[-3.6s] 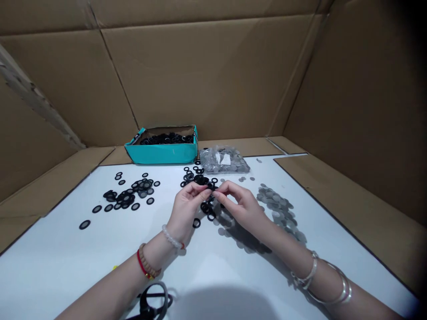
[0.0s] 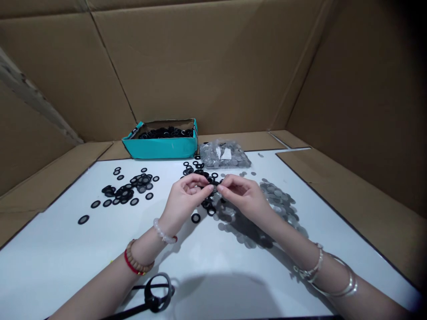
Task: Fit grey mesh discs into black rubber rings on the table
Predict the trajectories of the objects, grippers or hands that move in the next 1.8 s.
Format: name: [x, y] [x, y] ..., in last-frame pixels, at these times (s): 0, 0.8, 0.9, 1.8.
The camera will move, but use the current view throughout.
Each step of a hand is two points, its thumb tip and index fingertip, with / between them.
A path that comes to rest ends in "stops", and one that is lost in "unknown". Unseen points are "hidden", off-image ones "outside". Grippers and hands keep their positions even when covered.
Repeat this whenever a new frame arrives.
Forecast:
left hand: [217, 186]/[209, 185] [207, 190]/[212, 184] [206, 190]/[213, 185] [212, 188]/[214, 184]
right hand: [220, 188]/[226, 195] [214, 194]/[216, 198] [215, 194]/[220, 200] [217, 190]/[219, 193]

